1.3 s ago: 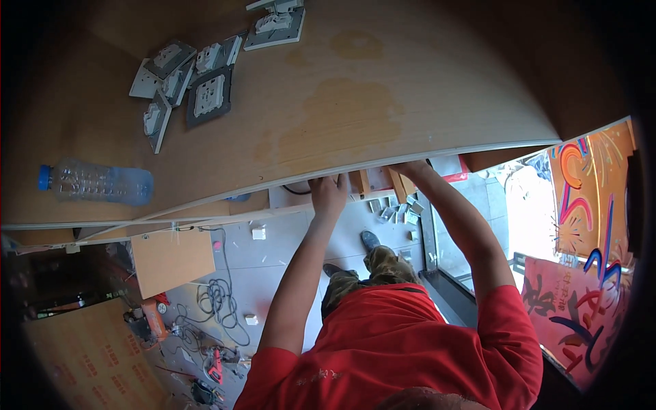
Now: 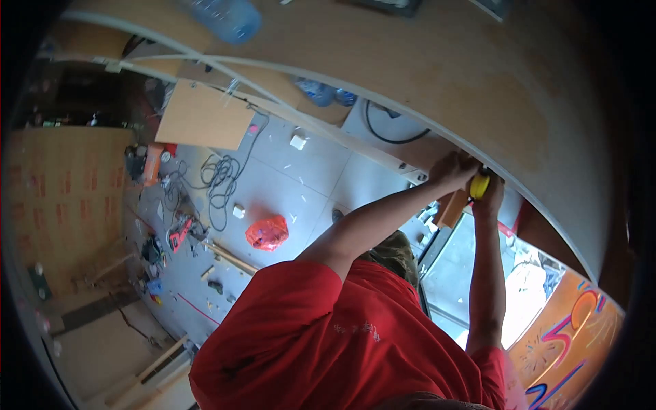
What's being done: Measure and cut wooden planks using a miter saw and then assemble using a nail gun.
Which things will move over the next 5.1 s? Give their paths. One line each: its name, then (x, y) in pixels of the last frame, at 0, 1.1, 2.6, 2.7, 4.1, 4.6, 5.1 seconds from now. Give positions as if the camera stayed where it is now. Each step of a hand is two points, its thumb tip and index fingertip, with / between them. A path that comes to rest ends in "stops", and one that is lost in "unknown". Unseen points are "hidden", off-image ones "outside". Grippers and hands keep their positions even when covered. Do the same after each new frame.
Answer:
bundle of wooden strips: (452, 206) (190, 238) (105, 164) (105, 159) hidden hidden hidden
yellow tape measure: (479, 186) (219, 240) (177, 81) (170, 78) (143, 76) (129, 66) (115, 102)
left hand: (478, 172)/(465, 163) (194, 245)/(198, 236) (102, 165)/(107, 163) (101, 159)/(106, 158) (111, 117)/(112, 121) (90, 110)/(91, 111) (93, 129)/(94, 131)
right hand: (479, 180)/(487, 169) (189, 237)/(193, 236) (169, 77)/(169, 84) (163, 75)/(163, 81) (138, 73)/(138, 77) (123, 66)/(125, 68) (108, 105)/(109, 104)

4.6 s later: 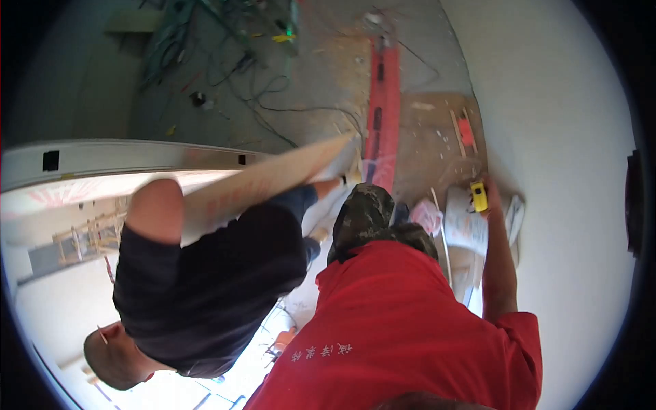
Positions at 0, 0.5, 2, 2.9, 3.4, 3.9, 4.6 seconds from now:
bundle of wooden strips: hidden hidden (157, 115) (228, 17) (263, 35) stops
yellow tape measure: (479, 197) (317, 113) (221, 19) (226, 48) (260, 57) stops
blue nail gun: hidden (248, 62) (248, 62) (248, 62) (248, 62) (253, 72) (218, 69)
left hand: (228, 266)/(231, 265) (195, 239)/(197, 241) (157, 111)/(157, 118) (223, 17)/(231, 16) (260, 37)/(265, 31) (266, 33)/(269, 30) (267, 32)/(269, 30)
right hand: (484, 177)/(473, 181) (296, 103)/(302, 112) (220, 11)/(217, 17) (232, 40)/(229, 41) (262, 50)/(263, 57) (244, 77)/(248, 81) (209, 72)/(211, 75)

